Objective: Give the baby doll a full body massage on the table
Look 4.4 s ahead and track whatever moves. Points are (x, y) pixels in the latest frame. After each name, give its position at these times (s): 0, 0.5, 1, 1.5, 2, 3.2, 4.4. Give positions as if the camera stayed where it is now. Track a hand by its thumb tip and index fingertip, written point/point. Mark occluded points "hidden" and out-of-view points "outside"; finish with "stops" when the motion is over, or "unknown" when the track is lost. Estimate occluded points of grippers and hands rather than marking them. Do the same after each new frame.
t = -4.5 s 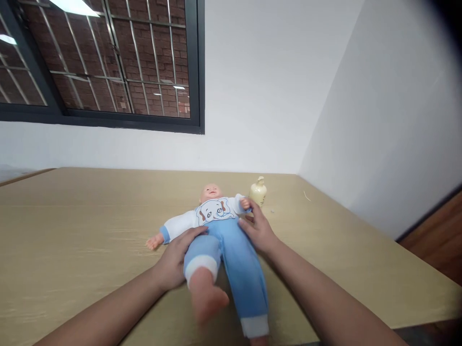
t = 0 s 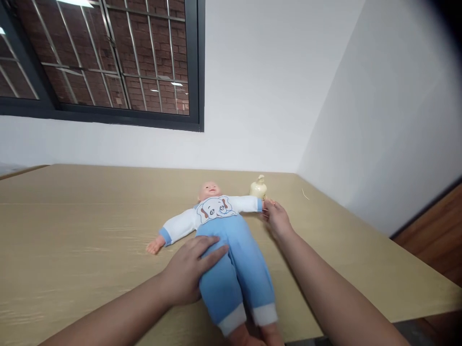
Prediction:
baby doll in blue and white outfit: (220, 227) (220, 227) (219, 229) (222, 226) (217, 222) (209, 225) (211, 237)
left hand: (209, 277)/(227, 248) (207, 261)/(216, 233) (208, 249)/(216, 232) (205, 265)/(220, 242) (197, 255)/(212, 234) (189, 237)/(196, 231) (202, 238)/(204, 210)
right hand: (264, 200)/(261, 203) (259, 202)/(258, 195) (224, 243)/(222, 211) (267, 200)/(257, 202) (242, 231)/(239, 227) (231, 263)/(212, 249) (219, 247)/(214, 232)

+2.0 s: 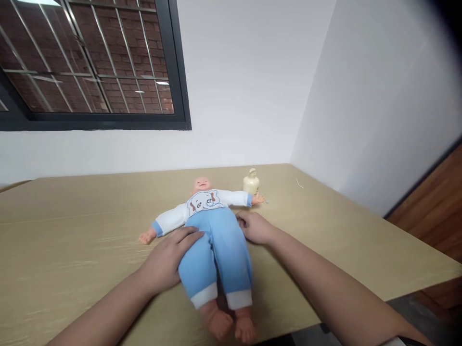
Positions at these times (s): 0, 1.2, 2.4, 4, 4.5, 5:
baby doll in blue and white outfit: (210, 221) (202, 225) (203, 237) stops
left hand: (190, 257)/(204, 234) (181, 240)/(189, 233) (195, 240)/(194, 210) (193, 229)/(189, 207) (188, 226)/(168, 210) (190, 226)/(176, 203)
right hand: (237, 227)/(234, 224) (226, 261)/(205, 249) (211, 247)/(204, 233) (218, 239)/(211, 228) (204, 335)/(177, 315) (220, 251)/(203, 244)

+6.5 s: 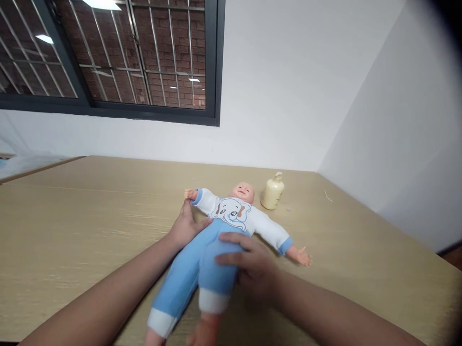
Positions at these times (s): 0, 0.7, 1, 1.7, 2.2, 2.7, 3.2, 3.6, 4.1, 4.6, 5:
left hand: (210, 219)/(192, 192) (214, 222)/(213, 198) (212, 219)/(197, 193) (214, 223)/(214, 199) (216, 224)/(214, 199) (213, 222)/(199, 199) (213, 222)/(203, 199) (215, 224)/(219, 202) (218, 221)/(224, 202) (217, 216)/(201, 194) (219, 219)/(217, 194)
right hand: (236, 268)/(216, 263) (241, 237)/(233, 225) (242, 293)/(214, 261) (247, 240)/(234, 234) (243, 237)/(235, 227) (242, 310)/(215, 301) (240, 285)/(214, 275) (240, 237)/(231, 231) (241, 244)/(235, 230) (230, 303)/(207, 301) (245, 242)/(232, 230)

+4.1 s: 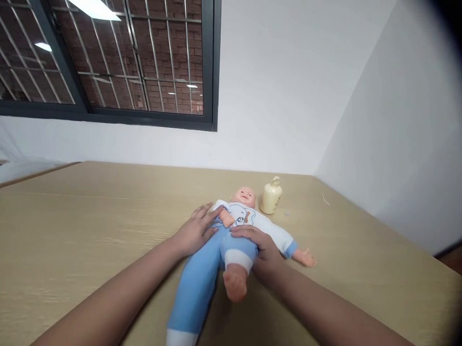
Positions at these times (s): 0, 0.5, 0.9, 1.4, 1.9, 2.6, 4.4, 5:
baby doll in blue and white outfit: (227, 236) (228, 238) (227, 234) (229, 236) (231, 236) (231, 235) (211, 225) (226, 230)
left hand: (216, 227)/(221, 207) (215, 222)/(199, 200) (216, 225)/(215, 199) (217, 225)/(225, 207) (211, 222)/(200, 202) (213, 222)/(210, 227) (192, 207)/(209, 215) (210, 225)/(220, 215)
right hand: (239, 251)/(233, 236) (228, 314)/(204, 312) (243, 248)/(230, 237) (243, 240)/(234, 231) (237, 320)/(208, 285) (243, 235)/(260, 250) (237, 239)/(235, 217) (246, 231)/(246, 220)

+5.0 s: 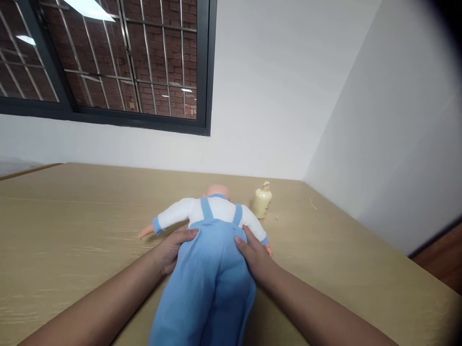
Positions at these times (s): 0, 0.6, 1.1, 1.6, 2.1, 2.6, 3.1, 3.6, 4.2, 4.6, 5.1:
baby doll in blue and white outfit: (217, 235) (219, 236) (219, 237) (219, 244) (219, 249) (220, 251) (220, 248) (222, 253) stops
left hand: (200, 231)/(211, 221) (206, 234)/(212, 229) (214, 243)/(213, 232) (220, 251)/(218, 250) (216, 247)/(218, 246) (217, 248)/(220, 249) (216, 249)/(222, 230) (219, 244)/(221, 249) (219, 244)/(222, 241) (217, 247)/(223, 229) (218, 245)/(226, 236)
right hand: (236, 236)/(237, 225) (237, 232)/(235, 228) (234, 246)/(235, 228) (225, 253)/(222, 249) (225, 252)/(223, 252) (227, 248)/(224, 251) (231, 249)/(221, 233) (236, 251)/(226, 248) (231, 245)/(223, 241) (232, 245)/(224, 228) (230, 243)/(224, 234)

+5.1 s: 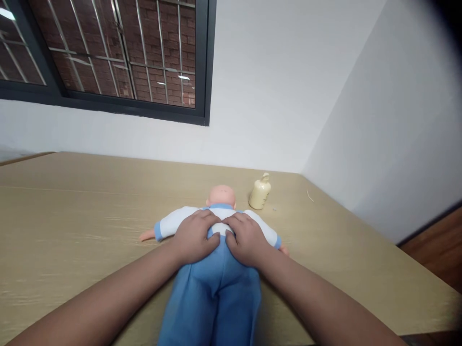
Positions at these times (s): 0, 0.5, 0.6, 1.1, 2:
left hand: (217, 233)/(225, 225) (218, 233)/(222, 214) (218, 233)/(223, 216) (219, 232)/(221, 211) (209, 224)/(210, 217)
right hand: (229, 232)/(223, 223) (228, 232)/(222, 214) (228, 232)/(222, 216) (227, 232)/(224, 210) (236, 233)/(236, 222)

